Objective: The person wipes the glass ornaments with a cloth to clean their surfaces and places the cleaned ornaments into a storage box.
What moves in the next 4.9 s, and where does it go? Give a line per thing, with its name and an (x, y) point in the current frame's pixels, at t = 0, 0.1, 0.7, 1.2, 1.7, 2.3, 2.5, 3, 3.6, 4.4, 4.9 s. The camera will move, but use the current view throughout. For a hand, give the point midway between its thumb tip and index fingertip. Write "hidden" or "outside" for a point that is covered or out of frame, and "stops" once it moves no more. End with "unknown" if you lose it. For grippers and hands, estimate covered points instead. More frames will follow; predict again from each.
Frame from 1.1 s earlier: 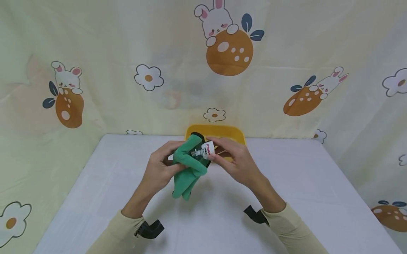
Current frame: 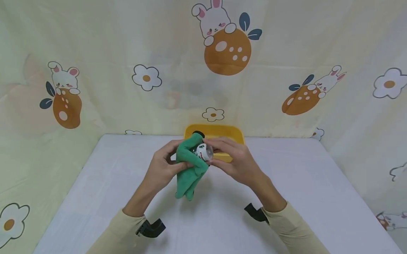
green cleaning cloth: (189, 165) (190, 164) (189, 166) (189, 167) (183, 159) (186, 160) stops
left hand: (199, 152) (199, 153) (198, 153) (197, 151) (188, 147) (193, 148) stops

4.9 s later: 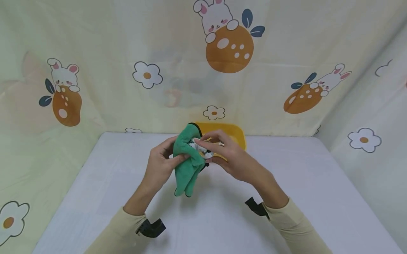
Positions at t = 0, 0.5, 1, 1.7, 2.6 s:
green cleaning cloth: (188, 159) (189, 162) (174, 165) (156, 171) (132, 168)
glass ornament with white base: (202, 148) (203, 148) (203, 141) stops
left hand: (194, 145) (195, 147) (180, 151) (164, 157) (142, 154)
right hand: (209, 151) (209, 150) (208, 142) (205, 139) (205, 139)

